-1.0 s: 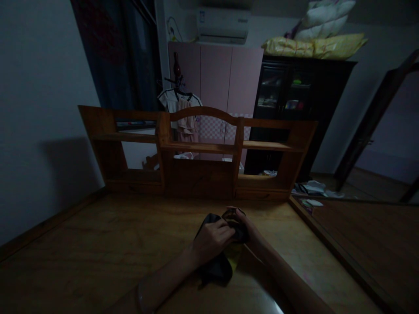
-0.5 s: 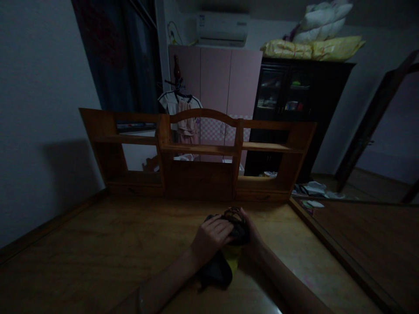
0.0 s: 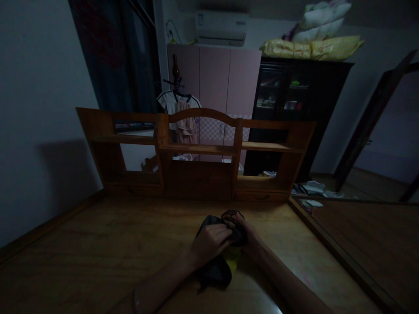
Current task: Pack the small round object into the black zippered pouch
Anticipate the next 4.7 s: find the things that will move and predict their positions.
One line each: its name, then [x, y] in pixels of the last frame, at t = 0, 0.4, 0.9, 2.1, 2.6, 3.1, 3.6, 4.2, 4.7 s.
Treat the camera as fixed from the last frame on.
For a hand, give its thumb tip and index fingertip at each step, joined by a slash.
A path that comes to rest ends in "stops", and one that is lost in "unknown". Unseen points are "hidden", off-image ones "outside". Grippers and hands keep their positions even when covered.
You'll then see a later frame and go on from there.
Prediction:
left hand: [232, 242]/[234, 236] [232, 243]/[235, 235] [231, 242]/[236, 236] [234, 236]/[235, 233] [231, 232]/[234, 227] [223, 235]/[235, 230] [229, 235]/[234, 237] [231, 234]/[235, 234] [231, 235]/[238, 233]
right hand: [237, 214]/[229, 216] [237, 214]/[229, 217] [236, 216]/[232, 212] [240, 215]/[230, 209] [238, 212]/[231, 205] [239, 210]/[232, 205] [243, 213]/[232, 211] [247, 210]/[236, 213] [247, 211]/[237, 212]

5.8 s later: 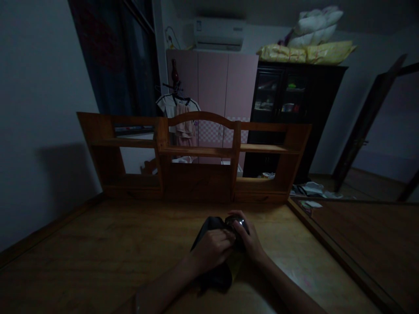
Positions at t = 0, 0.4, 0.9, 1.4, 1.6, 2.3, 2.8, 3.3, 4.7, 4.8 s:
left hand: [233, 250]/[235, 247] [233, 245]/[235, 243] [236, 242]/[240, 227] [234, 241]/[239, 229] [232, 242]/[238, 236] [232, 245]/[238, 239] stops

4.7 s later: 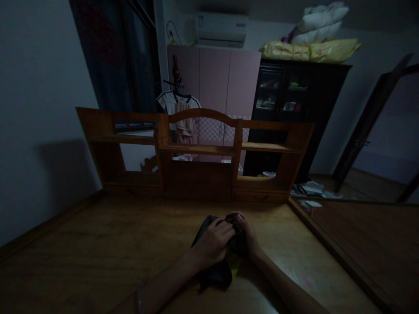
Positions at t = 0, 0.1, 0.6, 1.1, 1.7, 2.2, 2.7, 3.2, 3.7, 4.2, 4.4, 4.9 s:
left hand: [229, 243]/[238, 238] [230, 243]/[237, 239] [229, 244]/[238, 238] [229, 246]/[240, 236] [228, 247]/[240, 237] [227, 247]/[240, 236] [227, 246]/[240, 237] [228, 241]/[237, 238] [232, 240]/[235, 237] [228, 234]/[230, 229] [228, 235]/[229, 228] [228, 233]/[229, 226]
right hand: [239, 217]/[232, 217] [239, 217]/[231, 217] [239, 217]/[231, 217] [238, 218]/[231, 218] [238, 218]/[231, 218] [237, 218]/[231, 218] [238, 217]/[231, 217] [239, 217]/[231, 216] [239, 218]/[233, 209] stops

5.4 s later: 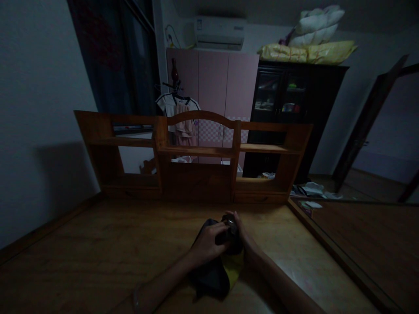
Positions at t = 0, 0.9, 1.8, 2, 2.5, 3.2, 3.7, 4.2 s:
left hand: [230, 245]/[234, 234] [234, 248]/[236, 242] [231, 240]/[232, 228] [230, 240]/[231, 229] [227, 247]/[233, 235] [229, 247]/[234, 236] [229, 248]/[233, 240] [229, 250]/[234, 245]

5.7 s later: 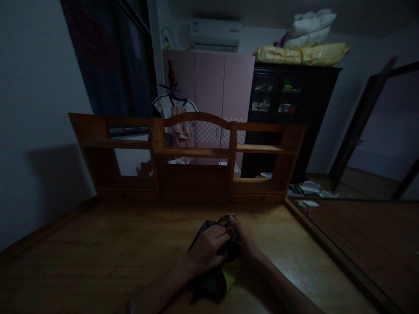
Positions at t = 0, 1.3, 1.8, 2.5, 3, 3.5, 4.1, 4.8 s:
left hand: [226, 250]/[233, 244] [225, 250]/[234, 241] [226, 251]/[232, 243] [227, 248]/[230, 240] [230, 242]/[231, 233] [229, 238]/[230, 230] [228, 244]/[233, 231] [230, 248]/[233, 236]
right hand: [232, 218]/[227, 222] [232, 219]/[228, 222] [231, 218]/[227, 223] [233, 223]/[227, 215] [232, 229]/[228, 211] [229, 220]/[226, 211] [229, 220]/[227, 214] [229, 225]/[227, 213]

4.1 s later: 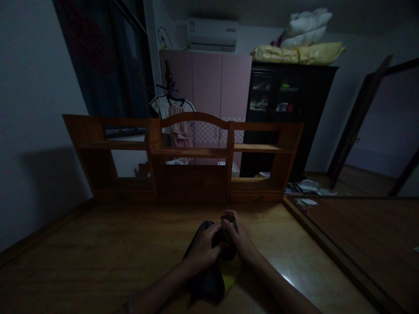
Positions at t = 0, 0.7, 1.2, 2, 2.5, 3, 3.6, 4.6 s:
left hand: [227, 244]/[231, 232] [229, 248]/[232, 236] [224, 244]/[232, 237] [224, 239]/[233, 236] [228, 245]/[232, 241] stops
right hand: [227, 221]/[225, 214] [227, 225]/[225, 213] [232, 216]/[225, 216] [238, 212]/[228, 207] [234, 216]/[225, 212] stops

